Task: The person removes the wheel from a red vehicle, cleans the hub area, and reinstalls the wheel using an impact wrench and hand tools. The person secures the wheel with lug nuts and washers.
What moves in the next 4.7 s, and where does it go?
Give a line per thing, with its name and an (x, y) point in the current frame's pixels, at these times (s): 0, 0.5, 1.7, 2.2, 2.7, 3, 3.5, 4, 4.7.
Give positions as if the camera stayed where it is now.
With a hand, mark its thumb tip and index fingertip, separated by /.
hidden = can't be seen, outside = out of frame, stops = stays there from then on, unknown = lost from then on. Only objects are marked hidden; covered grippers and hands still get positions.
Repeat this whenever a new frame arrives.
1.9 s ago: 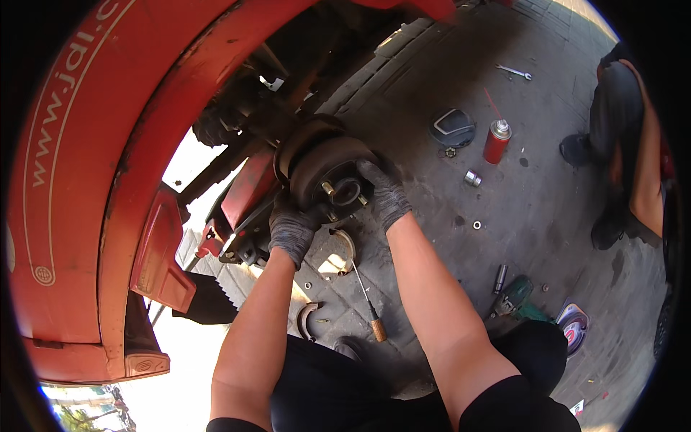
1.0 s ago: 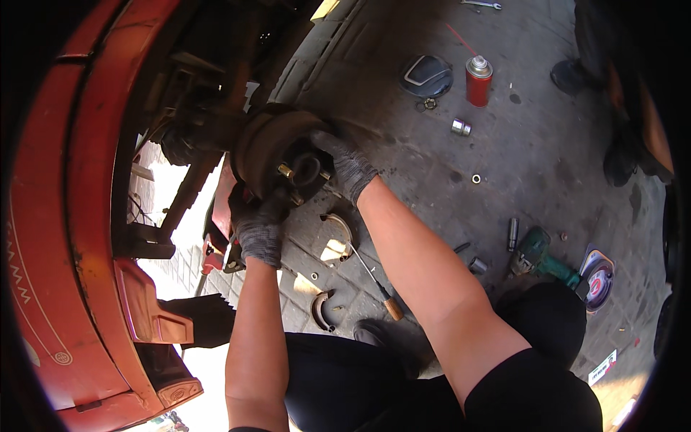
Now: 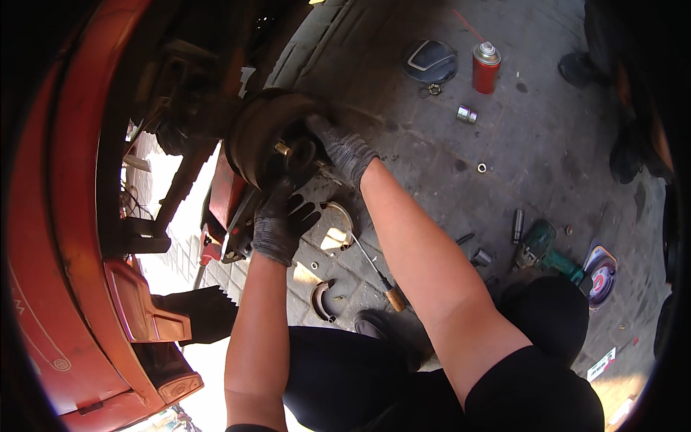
left hand: (283, 182)/(293, 184) (288, 173)/(308, 161) (301, 176)/(308, 148) (303, 180)/(314, 150) (301, 179)/(313, 156) (294, 180)/(308, 148) (295, 178)/(301, 161) (260, 127)/(239, 120) (261, 133)/(233, 130)
right hand: (304, 124)/(316, 127) (283, 148)/(310, 113) (280, 145)/(298, 120) (294, 153)/(315, 90) (294, 142)/(312, 96) (291, 144)/(313, 92) (292, 144)/(299, 97) (314, 92)/(307, 96) (307, 101)/(304, 103)

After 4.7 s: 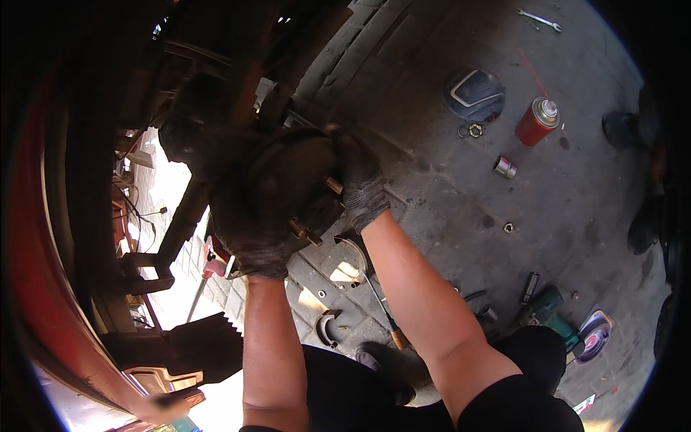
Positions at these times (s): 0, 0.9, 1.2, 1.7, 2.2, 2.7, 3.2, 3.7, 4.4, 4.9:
left hand: (279, 182)/(244, 169) (278, 187)/(246, 172) (270, 181)/(240, 171) (280, 181)/(245, 170) (276, 174)/(248, 165) (271, 176)/(247, 162) (268, 180)/(252, 166) (290, 193)/(245, 188) (287, 208)/(308, 183) (291, 200)/(299, 197)
right hand: (336, 138)/(331, 134) (338, 138)/(332, 142) (329, 138)/(325, 140) (330, 134)/(320, 137) (334, 136)/(322, 132) (328, 135)/(326, 130) (325, 167)/(350, 171) (322, 170)/(338, 164) (316, 166)/(322, 157) (330, 164)/(332, 155)

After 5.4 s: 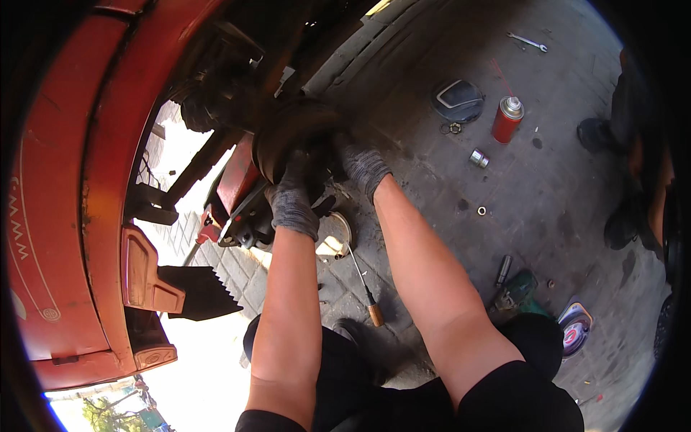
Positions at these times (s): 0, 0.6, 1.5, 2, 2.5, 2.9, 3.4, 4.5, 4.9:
dark round brake drum with wheel studs: (303, 148) (304, 152) (374, 191) (357, 202) (311, 158) (311, 150) (311, 153) (304, 151) (304, 150)
left hand: (305, 153)/(293, 173) (305, 152)/(298, 173) (366, 198)/(369, 204) (348, 208)/(357, 209) (293, 183)/(301, 178) (308, 173)/(306, 164) (297, 180)/(300, 171) (291, 180)/(289, 172) (288, 175)/(290, 168)
right hand: (330, 136)/(333, 133) (338, 131)/(339, 140) (396, 177)/(393, 192) (372, 192)/(371, 189) (339, 144)/(334, 152) (331, 133)/(327, 138) (335, 138)/(330, 137) (333, 139)/(328, 151) (331, 136)/(325, 149)

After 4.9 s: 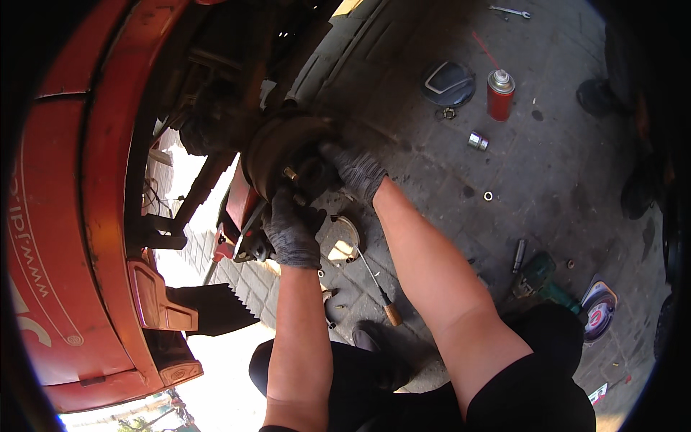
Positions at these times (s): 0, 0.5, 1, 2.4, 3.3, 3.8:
left hand: (282, 188)/(285, 180) (281, 175)/(285, 170) (276, 165)/(293, 171) (278, 177)/(297, 177) (280, 185)/(297, 188) (267, 156)/(249, 146)
right hand: (318, 143)/(316, 156) (314, 139)/(309, 147) (304, 141)/(302, 143) (303, 146)/(308, 152) (310, 145)/(314, 148) (312, 117)/(311, 115)

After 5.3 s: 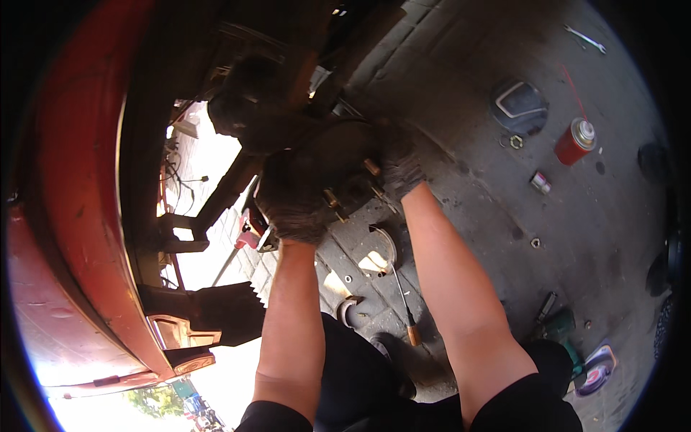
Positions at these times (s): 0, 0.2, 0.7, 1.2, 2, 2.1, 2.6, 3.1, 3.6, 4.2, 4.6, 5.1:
dark round brake drum with wheel studs: (337, 167) (342, 169) (342, 172) (340, 167) (340, 170) (340, 173) (339, 169) (346, 170) (348, 168) stops
left hand: (312, 172)/(300, 157) (319, 168)/(302, 154) (316, 163)/(301, 157) (315, 160)/(294, 153) (337, 182)/(345, 181) (358, 194)/(357, 179) (335, 184)/(344, 185) (329, 194)/(338, 187) (331, 189)/(329, 185) (333, 210)/(366, 181) (350, 184)/(341, 183) (332, 212)/(377, 169)
right hand: (367, 132)/(366, 122) (371, 140)/(368, 124) (365, 137)/(369, 119) (376, 141)/(384, 144) (358, 156)/(367, 158) (354, 158)/(364, 144) (352, 163)/(364, 160) (364, 173)/(395, 137) (358, 164)/(394, 127) (351, 175)/(388, 111) (391, 136)/(381, 145) (356, 181)/(377, 118)

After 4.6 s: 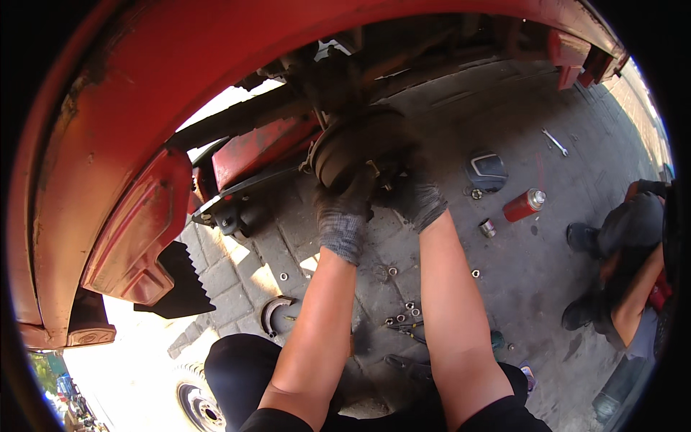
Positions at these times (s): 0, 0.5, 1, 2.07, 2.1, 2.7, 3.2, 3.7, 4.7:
left hand: (367, 170)/(344, 168) (342, 187)/(380, 170) (354, 180)/(371, 177) (345, 184)/(368, 173) (346, 184)/(369, 173) (366, 168)/(345, 163) (346, 168)/(313, 155) (337, 150)/(307, 131) (331, 154)/(314, 140)
right hand: (412, 148)/(386, 154) (364, 171)/(400, 130) (365, 162)/(406, 128) (369, 171)/(388, 145) (369, 172)/(385, 147) (400, 158)/(383, 160) (391, 159)/(387, 154) (417, 140)/(404, 140) (396, 115)/(393, 115)

